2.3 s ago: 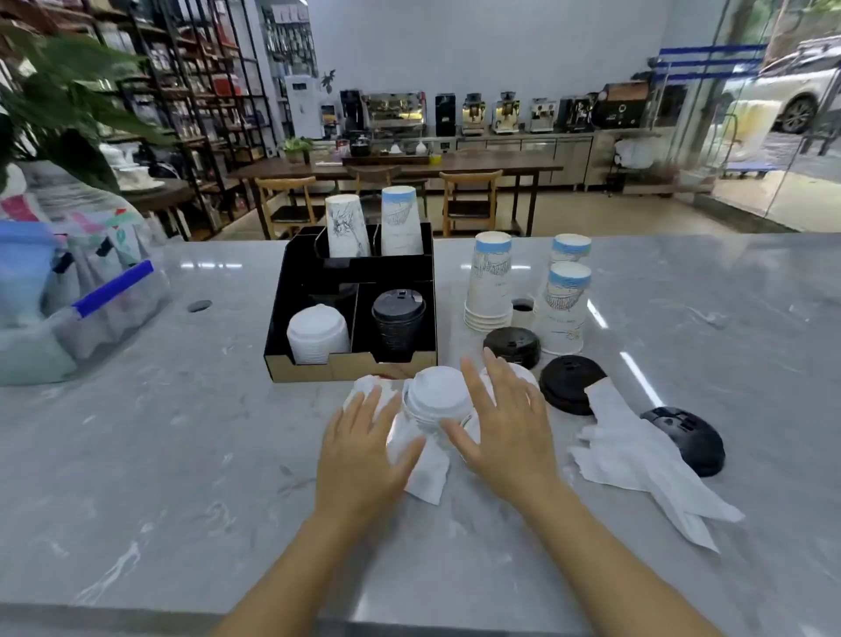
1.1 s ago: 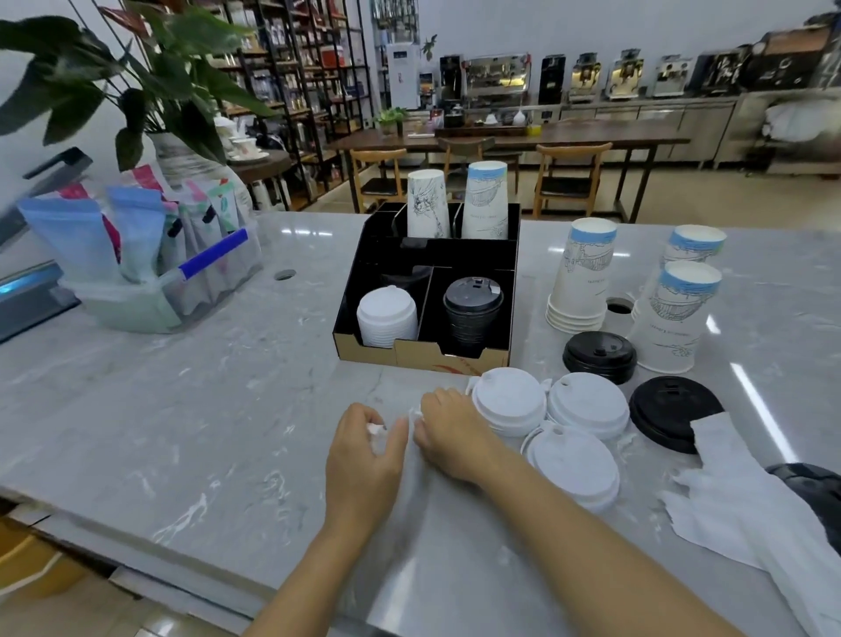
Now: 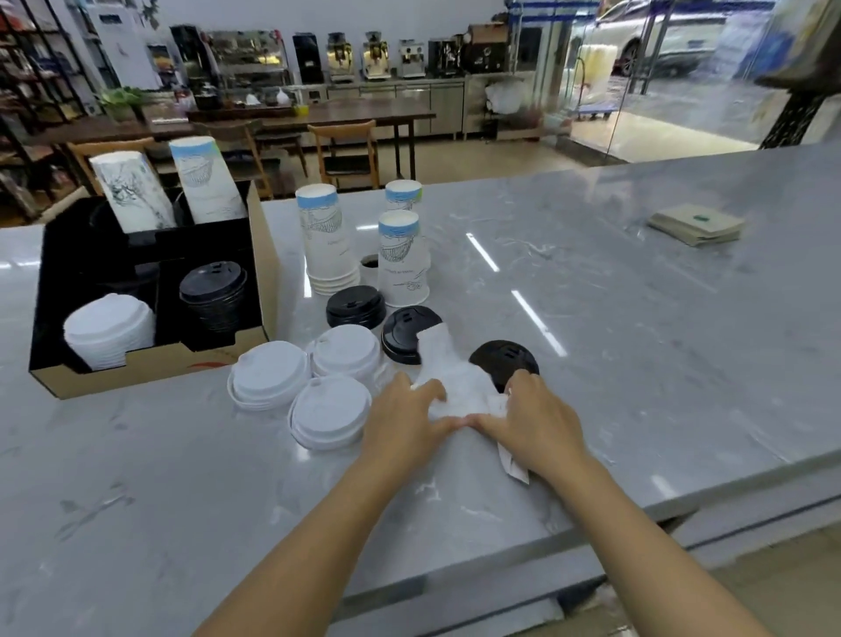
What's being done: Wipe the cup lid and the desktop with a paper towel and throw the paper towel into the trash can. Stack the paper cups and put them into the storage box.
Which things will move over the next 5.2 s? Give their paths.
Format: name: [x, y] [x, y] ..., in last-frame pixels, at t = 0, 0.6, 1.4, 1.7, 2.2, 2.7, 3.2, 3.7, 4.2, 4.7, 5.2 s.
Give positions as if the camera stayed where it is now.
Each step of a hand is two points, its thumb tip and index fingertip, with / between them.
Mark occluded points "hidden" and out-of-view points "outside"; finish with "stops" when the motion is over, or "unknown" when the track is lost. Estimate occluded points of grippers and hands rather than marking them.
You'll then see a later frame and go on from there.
white paper towel: hidden [389, 379] [292, 418] outside outside outside outside outside hidden hidden hidden
white paper towel: [463, 391] [505, 442] [418, 413] [185, 606] outside outside outside outside hidden hidden hidden
left hand: [465, 409]/[443, 390] [370, 388]/[376, 383] [324, 387]/[318, 397] [16, 570]/outside outside outside outside outside outside [252, 308]/[221, 280] [390, 261]/[365, 231]
right hand: [460, 411]/[508, 397] [506, 375]/[510, 365] [380, 397]/[413, 430] [135, 573]/[189, 626] outside outside outside outside outside [324, 301]/[350, 228] [392, 268]/[431, 216]

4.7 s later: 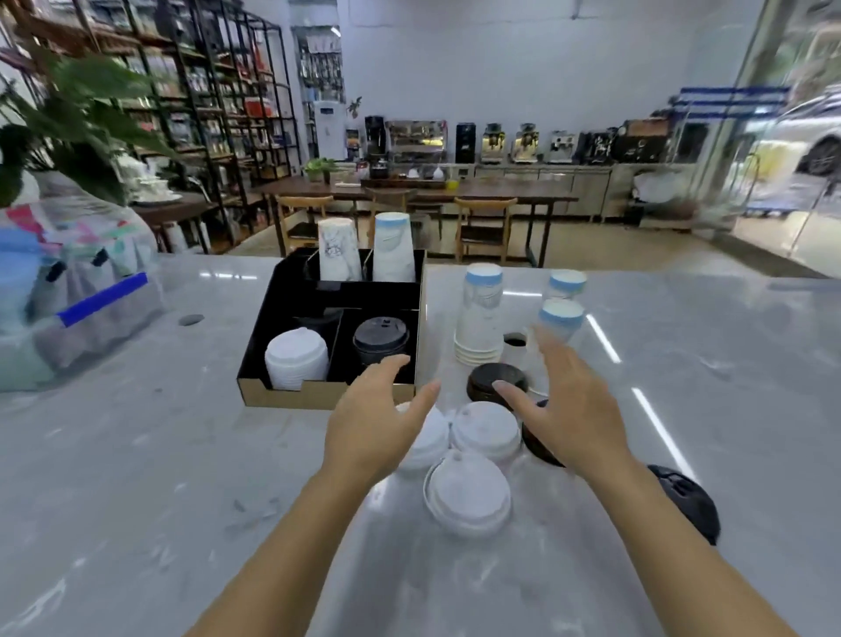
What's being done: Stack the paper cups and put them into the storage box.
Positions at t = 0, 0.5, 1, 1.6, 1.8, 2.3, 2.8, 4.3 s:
blue-banded paper cup stack: [556, 335] [556, 335] [559, 335] [599, 219] [582, 240] [568, 299] [580, 229] [479, 282]
blue-banded paper cup stack: [564, 289] [564, 289] [564, 289] [564, 289] [564, 289] [575, 326] [587, 266] hidden
left hand: [435, 376]/[409, 342] [552, 350]/[528, 315] [564, 351]/[551, 322] [599, 245]/[579, 208] [571, 243]/[567, 211] [584, 322]/[550, 296] [588, 258]/[553, 224] [501, 305]/[466, 290]
right hand: [496, 382]/[533, 317] [549, 355]/[599, 311] [538, 362]/[568, 327] [579, 248]/[611, 208] [562, 277]/[584, 247] [555, 337]/[572, 302] [557, 281]/[580, 238] [470, 333]/[481, 300]

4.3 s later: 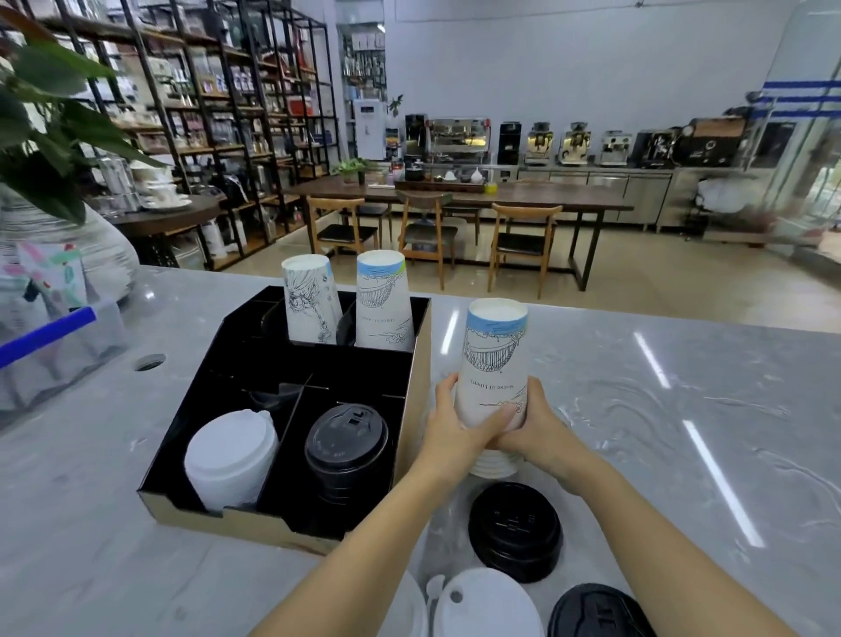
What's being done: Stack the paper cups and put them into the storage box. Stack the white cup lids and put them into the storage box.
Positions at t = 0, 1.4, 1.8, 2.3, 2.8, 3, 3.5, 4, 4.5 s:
blue-banded paper cup stack: [493, 365] [374, 215] [382, 258] stops
blue-banded paper cup stack: [494, 460] [375, 307] [385, 336] [380, 325] stops
white cup lid stack: [360, 601] [360, 601] [360, 601] [360, 601] [360, 601] [360, 601] [362, 616] [365, 599] outside
left hand: [524, 411]/[475, 371] [379, 233]/[361, 217] [392, 301]/[370, 266] [393, 280]/[357, 225] [331, 327]/[328, 287] [309, 463]/[324, 423] [364, 627]/[341, 567] [359, 588]/[341, 566] outside
right hand: [476, 440]/[497, 386] [353, 279]/[400, 253] [358, 321]/[398, 289] [359, 284]/[400, 258] [365, 340]/[416, 296] [357, 485]/[413, 416] outside/[373, 586] outside/[377, 529] outside/[481, 615]

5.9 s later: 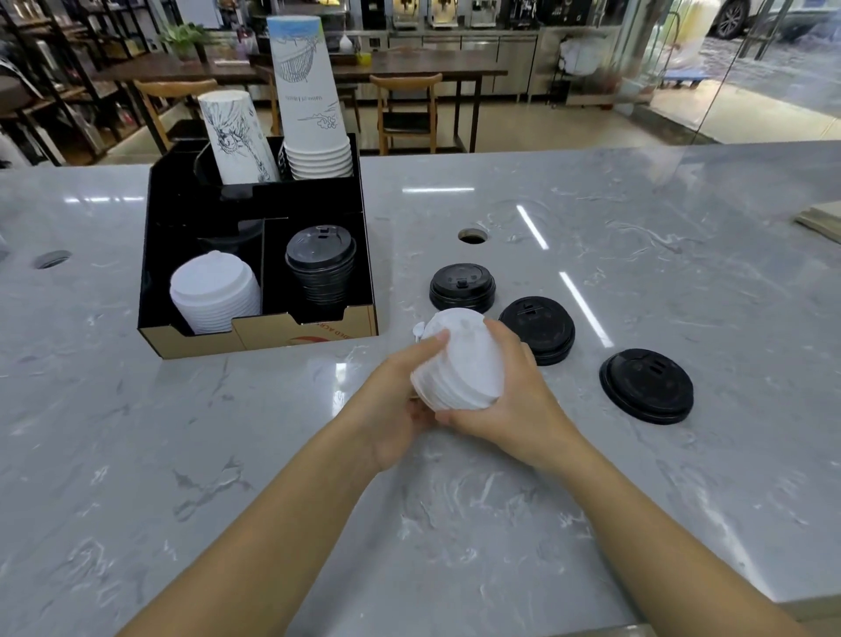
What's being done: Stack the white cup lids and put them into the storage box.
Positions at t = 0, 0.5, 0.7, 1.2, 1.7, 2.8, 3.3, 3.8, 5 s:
white cup lid stack: [459, 357] [456, 355] [445, 349] [396, 344] [400, 361] [406, 373] [412, 376] [416, 384] [205, 259]
white cup lid stack: hidden hidden hidden [454, 315] [436, 313] [405, 345] [409, 352] [412, 357] [195, 228]
white cup lid stack: [453, 391] [439, 385] [434, 386] [397, 379] [406, 395] [414, 396] [418, 396] [420, 407] [216, 287]
left hand: [454, 337]/[471, 353] [423, 305]/[476, 328] [471, 349]/[459, 334] [400, 319]/[391, 324] [386, 328]/[377, 329] [428, 391]/[385, 316] [430, 396]/[411, 333] [415, 353]/[408, 367] [164, 222]/[170, 230]
right hand: [434, 414]/[472, 314] [434, 377]/[468, 306] [421, 377]/[455, 307] [458, 332]/[467, 287] [423, 335]/[446, 287] [398, 385]/[399, 313] [397, 352]/[403, 328] [395, 372]/[421, 357] [199, 216]/[229, 231]

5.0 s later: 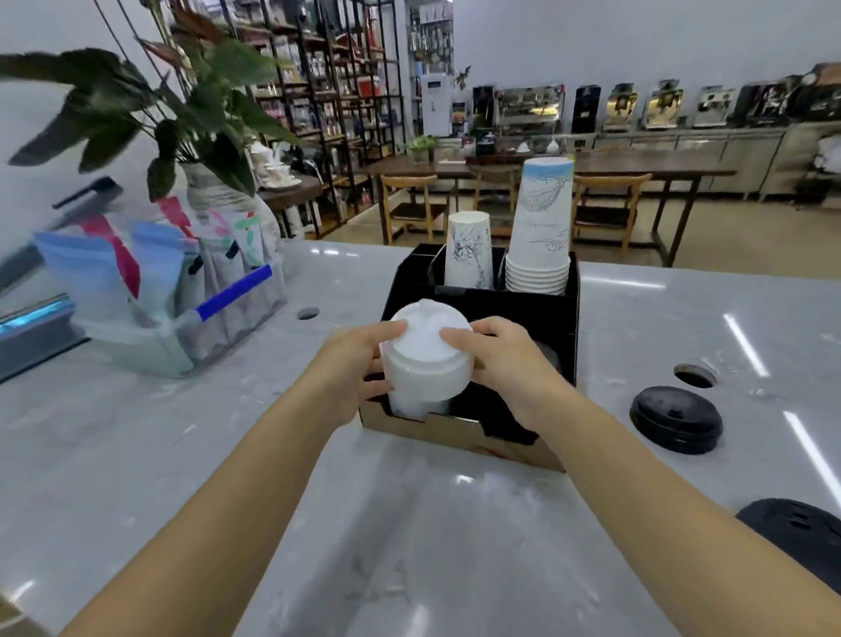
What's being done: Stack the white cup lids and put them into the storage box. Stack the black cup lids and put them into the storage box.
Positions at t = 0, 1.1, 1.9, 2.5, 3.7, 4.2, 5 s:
white cup lid stack: [427, 386] [414, 373] stops
black cup lid stack: [795, 539] [795, 539] [795, 539] [795, 539] outside outside [695, 364]
black cup lid stack: outside outside outside outside outside outside [717, 386]
left hand: [407, 327]/[409, 334] [396, 321]/[377, 349] [425, 348]/[411, 327] [787, 490]/[737, 430] outside outside [681, 335]/[681, 345]
right hand: [436, 328]/[450, 338] [422, 326]/[441, 318] [426, 335]/[441, 308] [771, 508]/[805, 433] outside outside [716, 356]/[705, 356]

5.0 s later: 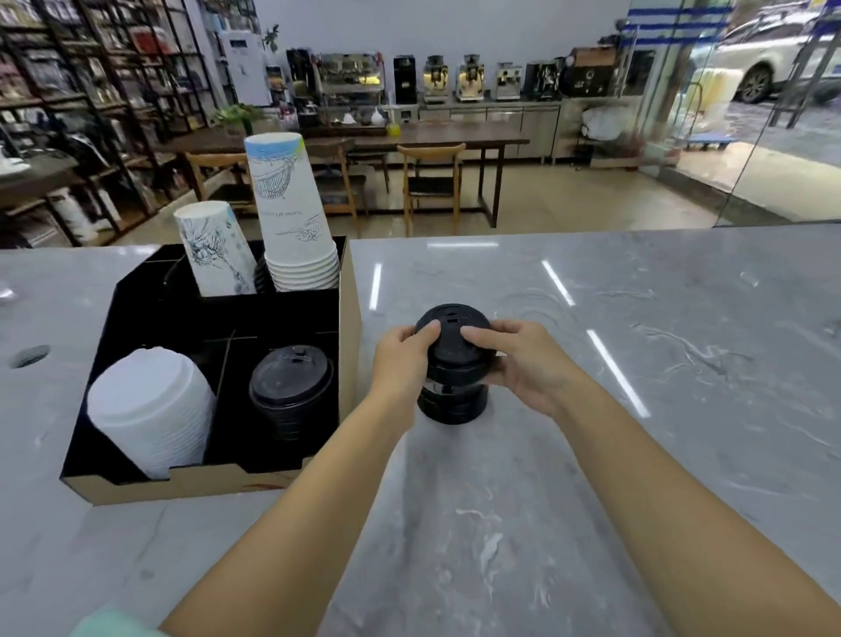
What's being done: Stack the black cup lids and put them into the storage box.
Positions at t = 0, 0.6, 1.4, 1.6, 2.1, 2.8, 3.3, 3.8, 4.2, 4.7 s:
black cup lid stack: [455, 340] [516, 350] [493, 395] [481, 393] [470, 392] [402, 341] [291, 329] [290, 348] stops
black cup lid stack: [455, 368] [513, 370] [486, 415] [479, 415] [469, 412] [404, 366] [287, 357] [285, 374] stops
black cup lid stack: [452, 401] [459, 382] [473, 433] [477, 437] [468, 430] [408, 388] [289, 382] [288, 396] stops
left hand: [435, 316]/[442, 324] [491, 398]/[429, 364] [498, 451]/[446, 398] [483, 444]/[451, 391] [456, 434]/[437, 413] [387, 323]/[373, 322] [262, 304]/[270, 324] [260, 331]/[273, 348] [269, 336]/[274, 320] [265, 340]/[270, 324]
right hand: [463, 332]/[459, 333] [527, 346]/[525, 340] [501, 381]/[476, 373] [491, 379]/[469, 371] [475, 381]/[466, 370] [419, 336]/[415, 327] [282, 379]/[294, 309] [284, 394]/[306, 327] [292, 402]/[323, 339] [291, 403]/[313, 335]

